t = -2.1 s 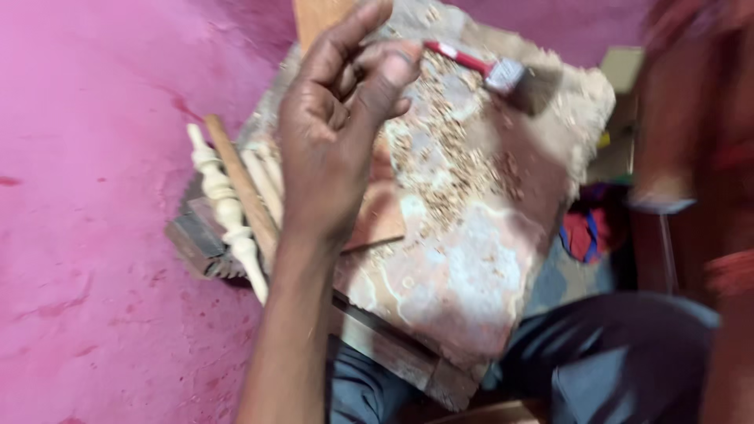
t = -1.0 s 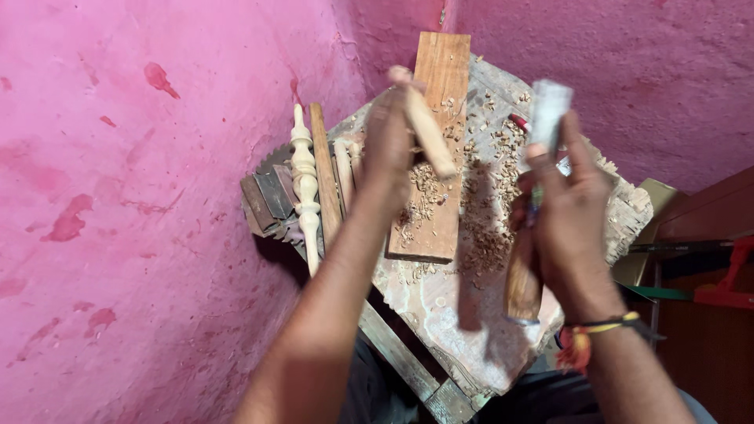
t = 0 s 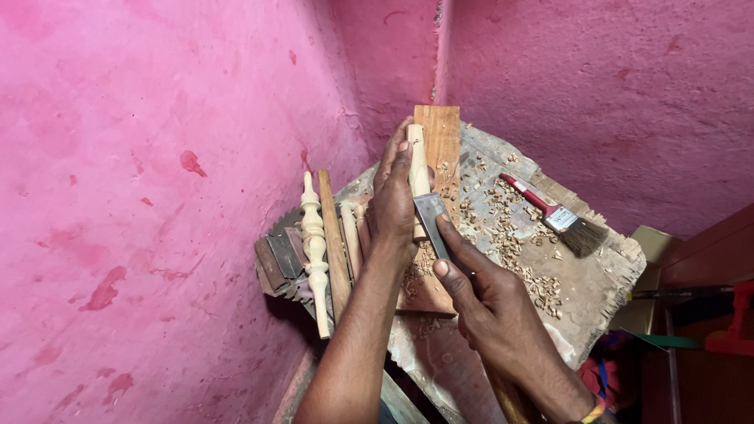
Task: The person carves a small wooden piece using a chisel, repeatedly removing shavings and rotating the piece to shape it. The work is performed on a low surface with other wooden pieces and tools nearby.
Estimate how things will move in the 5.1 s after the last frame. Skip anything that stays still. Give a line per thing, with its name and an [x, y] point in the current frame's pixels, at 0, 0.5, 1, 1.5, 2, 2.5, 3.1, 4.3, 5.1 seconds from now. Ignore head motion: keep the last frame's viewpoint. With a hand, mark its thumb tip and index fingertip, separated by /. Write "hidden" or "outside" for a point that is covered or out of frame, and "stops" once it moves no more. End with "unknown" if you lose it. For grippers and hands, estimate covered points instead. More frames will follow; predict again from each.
small pale carved wooden dowel: [418, 179] [438, 191] [433, 190] [425, 190] [424, 185] [439, 202] [429, 191] [443, 202] [428, 187]
wood-handled chisel: [474, 309] [493, 285] [487, 300] [484, 307] [479, 316] [488, 289] [477, 313] [486, 297] [483, 307]
left hand: [407, 145]/[411, 122] [422, 153]/[432, 125] [419, 159]/[429, 134] [405, 152]/[417, 129] [410, 156]/[421, 131] [423, 159]/[431, 135] [414, 156]/[423, 147] [426, 160]/[431, 137] [413, 153]/[422, 133]
right hand: [437, 265]/[443, 217] [460, 236]/[463, 194] [461, 237]/[463, 200] [450, 251]/[451, 216] [450, 256]/[450, 221] [453, 228]/[455, 195] [442, 249]/[446, 214] [451, 232]/[461, 198] [447, 249]/[450, 209]

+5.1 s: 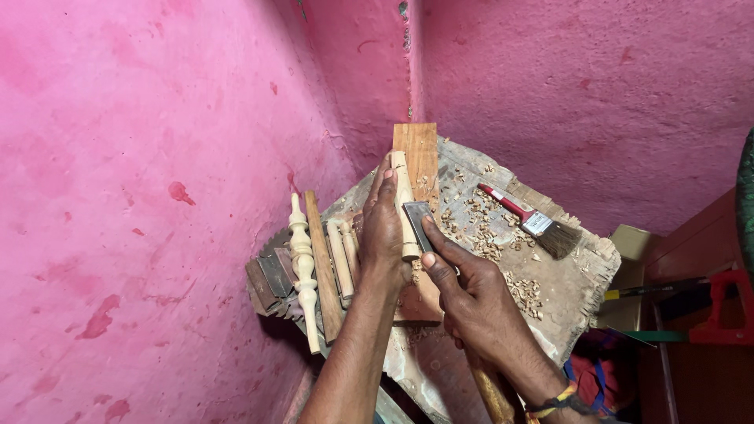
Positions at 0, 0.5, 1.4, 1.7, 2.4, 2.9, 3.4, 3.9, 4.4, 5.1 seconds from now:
small pale carved wooden dowel: [404, 204] [413, 212] [397, 211] [402, 211] [423, 219] [396, 212] [409, 224] [398, 212] [415, 219] [406, 215]
wood-handled chisel: [461, 316] [464, 317] [449, 325] [454, 321] [470, 296] [448, 324] [460, 312] [451, 325] [466, 303] [457, 316]
left hand: [386, 173]/[395, 154] [396, 185]/[402, 167] [387, 191]/[390, 172] [393, 190]/[398, 171] [399, 178]/[409, 162] [386, 182]/[399, 167] [391, 184]/[407, 179] [394, 177]/[411, 170] [395, 181]/[414, 177] [402, 181]/[418, 162]
right hand: [421, 262]/[425, 224] [433, 258]/[434, 223] [433, 242]/[436, 212] [418, 244]/[419, 207] [434, 239]/[439, 209] [434, 251]/[432, 215] [427, 247]/[432, 219] [433, 234]/[439, 202] [432, 245]/[441, 212] [438, 257]/[436, 226]

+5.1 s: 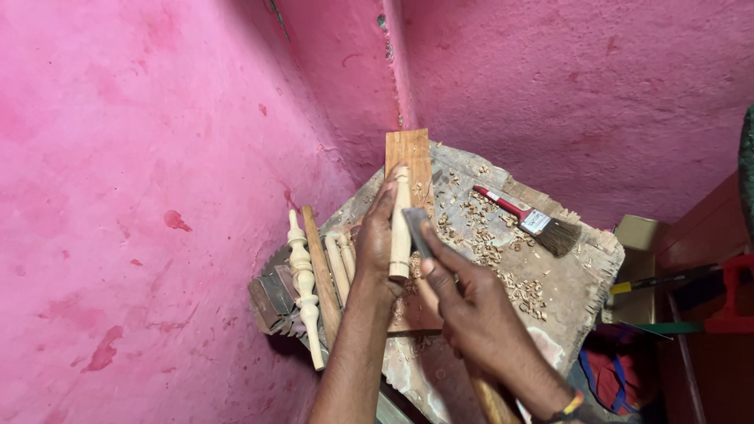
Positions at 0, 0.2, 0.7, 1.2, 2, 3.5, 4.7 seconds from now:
small pale carved wooden dowel: [401, 223] [412, 231] [404, 227] [422, 231] [462, 208] [486, 223] [426, 235]
wood-handled chisel: [459, 323] [467, 308] [458, 315] [492, 291] [531, 271] [539, 257] [510, 273]
left hand: [393, 190]/[409, 169] [393, 192]/[405, 172] [394, 194]/[408, 181] [411, 188]/[438, 176] [479, 228]/[471, 194] [490, 231]/[495, 210] [419, 192]/[426, 168]
right hand: [435, 264]/[432, 231] [432, 266]/[432, 229] [422, 254]/[428, 227] [474, 232]/[480, 195] [520, 217]/[497, 203] [507, 225]/[505, 229] [488, 232]/[510, 176]

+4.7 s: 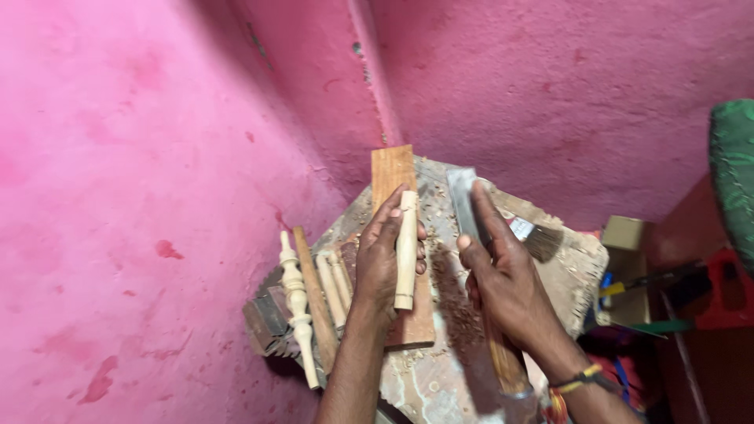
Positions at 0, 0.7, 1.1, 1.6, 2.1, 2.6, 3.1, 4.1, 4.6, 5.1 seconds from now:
small pale carved wooden dowel: [406, 250] [393, 254] [406, 261] [395, 260] [408, 261] [399, 257] [393, 258] [395, 259] [417, 264] [388, 256]
wood-handled chisel: [487, 283] [447, 322] [460, 313] [450, 329] [460, 318] [471, 301] [449, 323] [451, 326] [482, 287] [449, 324]
left hand: [396, 209]/[404, 185] [376, 202]/[396, 187] [385, 212]/[402, 195] [376, 208]/[393, 193] [391, 215]/[405, 197] [377, 213]/[391, 198] [375, 210]/[394, 199] [375, 215]/[392, 195] [400, 222]/[417, 206] [365, 212]/[384, 191]
right hand: [462, 244]/[481, 189] [409, 277]/[410, 234] [420, 263]/[421, 225] [409, 279]/[409, 241] [422, 263]/[423, 227] [441, 245]/[447, 216] [406, 273]/[404, 235] [414, 277]/[414, 242] [457, 229]/[466, 197] [413, 279]/[413, 246]

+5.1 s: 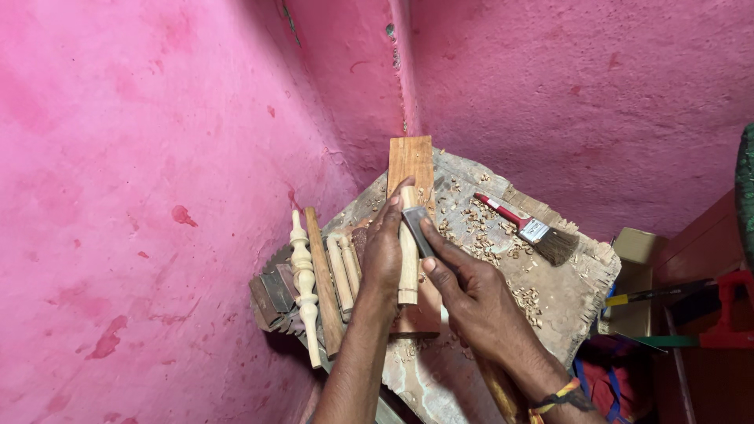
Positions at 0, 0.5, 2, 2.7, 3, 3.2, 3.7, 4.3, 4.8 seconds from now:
small pale carved wooden dowel: [409, 246] [436, 258] [412, 248] [448, 279] [415, 252] [406, 257] [448, 284] [406, 249] [442, 282]
wood-handled chisel: [464, 320] [496, 298] [485, 313] [496, 273] [474, 316] [467, 328] [495, 276] [465, 320] [489, 278]
left hand: [391, 200]/[411, 180] [418, 211]/[441, 199] [392, 206]/[410, 199] [430, 229]/[450, 218] [397, 207]/[423, 208] [392, 206]/[412, 197] [430, 230]/[453, 218] [392, 202]/[414, 201] [424, 229]/[443, 226]
right hand: [433, 272]/[433, 239] [472, 236]/[479, 208] [449, 265]/[450, 227] [475, 217]/[478, 186] [445, 270]/[438, 234] [430, 276]/[427, 238] [470, 215]/[474, 186] [431, 271]/[428, 233] [464, 219]/[467, 193]

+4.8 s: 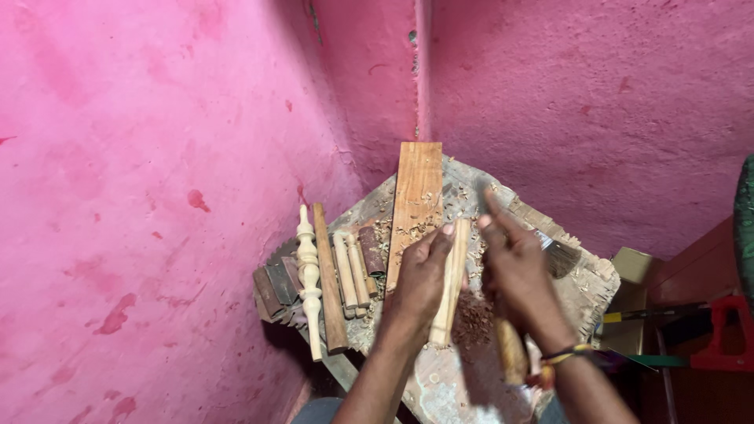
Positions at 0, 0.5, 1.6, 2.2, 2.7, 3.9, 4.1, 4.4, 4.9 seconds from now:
small pale carved wooden dowel: [450, 281] [418, 249] [424, 259] [419, 261] [427, 256] [411, 251] [413, 251] [448, 287] [419, 252]
wood-handled chisel: [500, 280] [477, 326] [515, 291] [471, 322] [476, 320] [467, 331] [465, 323] [493, 280] [472, 330]
left hand: [437, 227]/[455, 226] [404, 193]/[427, 183] [411, 209]/[434, 217] [410, 205]/[430, 194] [414, 200]/[434, 212] [398, 193]/[423, 190] [401, 198]/[420, 189] [438, 224]/[460, 215] [405, 195]/[427, 194]
right hand: [479, 219]/[483, 194] [440, 275]/[437, 238] [500, 227]/[508, 199] [438, 267]/[435, 229] [454, 274]/[450, 234] [435, 282]/[436, 248] [435, 276]/[433, 237] [476, 219]/[473, 204] [433, 276]/[433, 235]

